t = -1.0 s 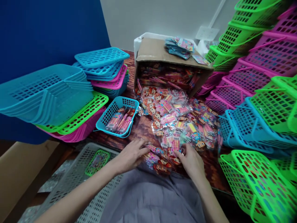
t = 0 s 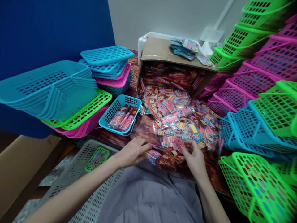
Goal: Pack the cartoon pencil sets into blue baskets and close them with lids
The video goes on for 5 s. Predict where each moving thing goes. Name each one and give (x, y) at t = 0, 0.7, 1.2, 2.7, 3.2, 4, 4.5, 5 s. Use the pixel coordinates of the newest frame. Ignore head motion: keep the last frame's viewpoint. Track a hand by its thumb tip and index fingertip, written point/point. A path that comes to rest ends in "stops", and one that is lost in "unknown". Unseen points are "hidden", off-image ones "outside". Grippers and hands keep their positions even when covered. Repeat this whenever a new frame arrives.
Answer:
stack of cartoon pencil packs: (159, 158) (159, 162) (154, 152) (165, 165) (166, 167) (151, 154) (150, 152) (150, 152)
left hand: (146, 156)/(152, 150) (147, 157)/(158, 152) (139, 148)/(154, 141) (147, 159)/(163, 154) (149, 160)/(165, 156) (135, 153)/(150, 142) (134, 154)/(149, 142) (134, 155)/(148, 143)
right hand: (181, 147)/(183, 145) (163, 150)/(155, 148) (176, 149)/(176, 145) (180, 162)/(174, 150) (184, 145)/(179, 144) (169, 130)/(172, 130) (163, 123)/(165, 126) unknown

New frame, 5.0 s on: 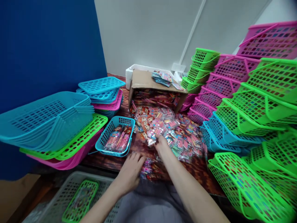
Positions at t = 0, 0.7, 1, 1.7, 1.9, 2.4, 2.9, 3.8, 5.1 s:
yellow cartoon pencil pack: hidden (166, 143) (166, 143) (166, 143) (167, 143) (170, 148) (164, 160) (157, 155) hidden
left hand: (135, 176)/(146, 160) (135, 176)/(149, 162) (135, 176)/(150, 163) (135, 174)/(151, 161) (135, 174)/(153, 160) (137, 174)/(152, 159) (136, 175)/(152, 157) (137, 175)/(152, 159) (139, 173)/(156, 155)

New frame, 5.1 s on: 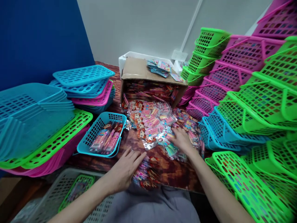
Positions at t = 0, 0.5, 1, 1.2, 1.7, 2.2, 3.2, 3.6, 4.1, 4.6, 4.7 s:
right hand: (170, 137)/(171, 133) (183, 144)/(183, 143) (174, 153)/(169, 155) (144, 145)/(142, 137) (159, 158)/(153, 145) (146, 160)/(138, 156) (150, 137)/(151, 141) (170, 134)/(171, 137) (145, 152)/(144, 148) (153, 155)/(145, 150) (151, 157)/(143, 149)

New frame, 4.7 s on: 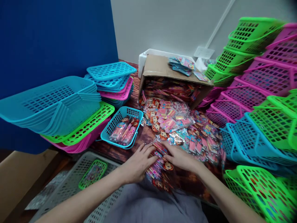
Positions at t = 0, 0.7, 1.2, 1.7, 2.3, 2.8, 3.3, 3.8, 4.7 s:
stack of cartoon pencil packs: (160, 168) (156, 167) (156, 166) (154, 164) (162, 154) (131, 150) (125, 130) (130, 131) (131, 130)
left hand: (144, 170)/(160, 158) (150, 169)/(158, 149) (152, 169)/(159, 154) (150, 169)/(157, 152) (141, 161)/(135, 146) (125, 144)/(121, 124) (126, 122)/(125, 113) (126, 117)/(124, 116) (124, 128)/(129, 122)
right hand: (165, 155)/(158, 146) (155, 181)/(154, 152) (153, 188)/(155, 151) (156, 176)/(156, 151) (161, 163)/(161, 146) (134, 144)/(127, 142) (127, 125)/(132, 123) (135, 126)/(135, 119) (133, 134)/(128, 126)

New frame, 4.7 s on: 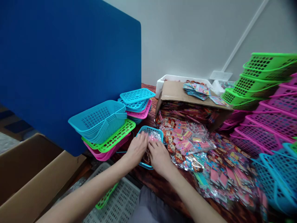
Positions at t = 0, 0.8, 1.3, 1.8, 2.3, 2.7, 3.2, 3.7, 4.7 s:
small bunch of cartoon pencil packs: hidden hidden hidden (187, 184) (184, 198) (189, 207) (188, 206) (179, 201) (172, 189)
left hand: (143, 144)/(147, 139) (154, 154)/(155, 143) (190, 155)/(188, 141) (188, 179)/(186, 174) (170, 191)/(173, 190) (173, 191)/(174, 195) (173, 195)/(175, 197) (168, 199)/(169, 173) (171, 200)/(170, 198)
right hand: (150, 151)/(146, 142) (179, 158)/(175, 147) (202, 180)/(197, 170) (192, 185)/(189, 170) (194, 180)/(187, 172) (198, 185)/(194, 183) (200, 193)/(200, 190) (195, 206)/(186, 205) (191, 189)/(193, 188)

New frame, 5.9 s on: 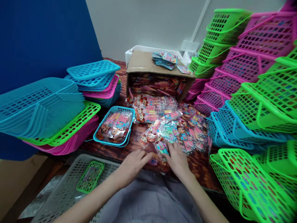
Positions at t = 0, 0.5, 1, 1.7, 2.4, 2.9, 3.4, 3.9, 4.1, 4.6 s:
small bunch of cartoon pencil packs: (155, 162) (149, 164) (150, 164) (150, 163) (150, 163) (151, 164) (156, 166) (156, 167) (155, 169) (155, 171)
green cartoon pencil pack: (163, 149) (161, 159) (150, 148) (151, 157) (151, 160) (152, 161) hidden hidden hidden hidden
pink cartoon pencil pack: hidden (148, 134) (148, 134) (148, 134) (148, 134) (148, 134) (151, 133) (153, 141) (155, 142) (158, 153)
left hand: (142, 162)/(152, 156) (139, 164)/(140, 166) (142, 163)/(147, 161) (139, 163)/(146, 147) (142, 163)/(144, 145) (141, 161)/(149, 145) (147, 162)/(148, 163) (147, 163)/(149, 163) (146, 164)/(148, 164) (143, 164)/(149, 162)
right hand: (165, 152)/(165, 145) (157, 153)/(152, 150) (156, 151)/(155, 149) (160, 165)/(151, 156) (160, 168)/(149, 160) (159, 169)/(148, 159) (153, 127)/(160, 126) (156, 138)/(160, 129) (157, 139)/(160, 129) (166, 158)/(160, 154)

